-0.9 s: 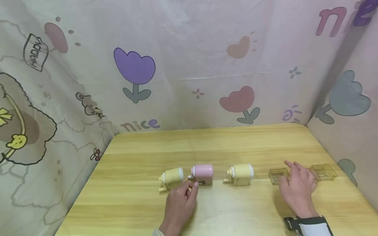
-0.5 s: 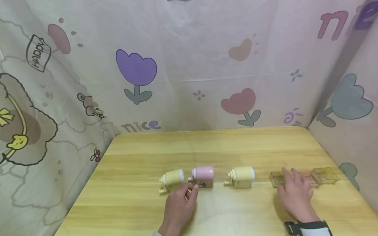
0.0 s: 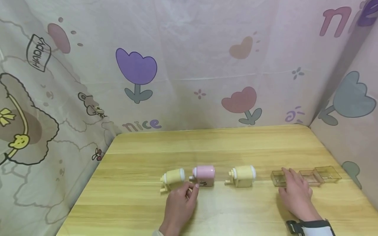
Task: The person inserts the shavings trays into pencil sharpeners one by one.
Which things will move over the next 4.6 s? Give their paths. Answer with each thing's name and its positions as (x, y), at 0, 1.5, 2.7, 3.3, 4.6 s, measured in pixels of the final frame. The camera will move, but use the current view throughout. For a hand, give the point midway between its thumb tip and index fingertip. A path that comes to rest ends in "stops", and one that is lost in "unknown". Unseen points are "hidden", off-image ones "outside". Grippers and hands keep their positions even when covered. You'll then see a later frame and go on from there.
yellow pencil sharpener: (174, 179) (174, 179) (177, 179) (177, 179) (209, 198)
clear yellowish shavings tray: (280, 178) (269, 188) (251, 199) (250, 199) (248, 200)
left hand: (194, 191) (191, 190) (177, 177) (171, 180) (209, 199)
right hand: (281, 179) (269, 190) (254, 203) (252, 203) (249, 203)

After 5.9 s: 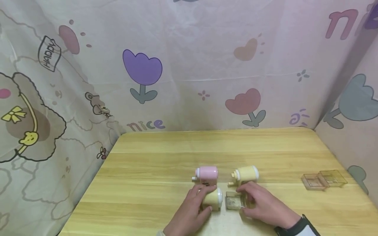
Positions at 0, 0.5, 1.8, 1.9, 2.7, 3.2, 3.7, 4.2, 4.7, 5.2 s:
clear yellowish shavings tray: (235, 201) (231, 204) (226, 203) stops
right hand: (236, 204) (231, 207) (225, 204) (224, 204) (221, 204) (220, 205) stops

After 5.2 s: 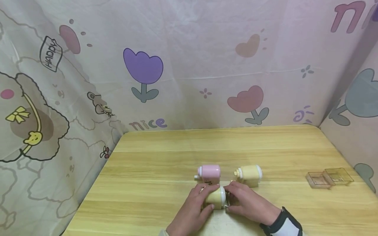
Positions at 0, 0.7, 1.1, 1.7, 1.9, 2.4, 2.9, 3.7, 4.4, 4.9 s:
right hand: (221, 204) (218, 204) (217, 202) (216, 203) (217, 203) (216, 204) (214, 202) stops

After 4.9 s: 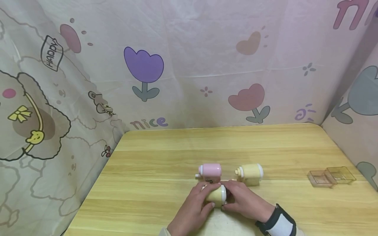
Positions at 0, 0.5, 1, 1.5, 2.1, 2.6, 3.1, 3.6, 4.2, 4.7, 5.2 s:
yellow pencil sharpener: (216, 196) (216, 197) (216, 196) (217, 197) (216, 196) (206, 198) (184, 183) (183, 180) (181, 183) stops
left hand: (214, 197) (215, 196) (215, 196) (215, 196) (214, 196) (205, 197) (180, 183) (182, 178) (210, 207) stops
right hand: (214, 201) (215, 202) (215, 202) (215, 202) (214, 202) (226, 203) (241, 208) (255, 207) (293, 180) (306, 174) (307, 176)

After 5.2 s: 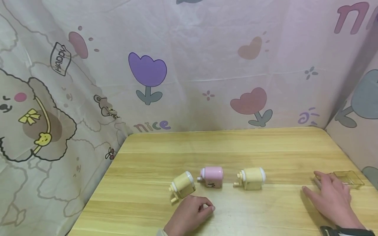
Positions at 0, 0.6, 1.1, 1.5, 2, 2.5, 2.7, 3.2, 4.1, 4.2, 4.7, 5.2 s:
clear pink shavings tray: (320, 182) (321, 181) (320, 182) (318, 183) (313, 182) (307, 182) (301, 182) (288, 187) (278, 200) (276, 203) (266, 209) (259, 212)
right hand: (310, 179) (317, 183) (320, 184) (325, 185) (320, 186) (310, 185) (304, 185) (290, 191) (280, 203) (280, 204) (269, 213) (263, 216)

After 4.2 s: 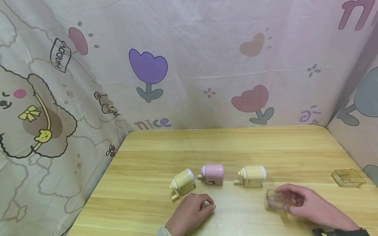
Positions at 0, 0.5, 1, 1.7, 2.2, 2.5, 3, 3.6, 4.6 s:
clear pink shavings tray: (277, 201) (267, 208) (260, 211) (257, 208) (256, 208) stops
pink pencil sharpener: (213, 174) (213, 174) (213, 174) (213, 174) (213, 174) (213, 174) (216, 173) (216, 181) (219, 191)
left hand: (212, 209) (211, 210) (212, 209) (212, 209) (212, 198) (212, 184) (212, 172) (212, 181) (216, 191)
right hand: (280, 203) (270, 211) (263, 214) (259, 213) (258, 213) stops

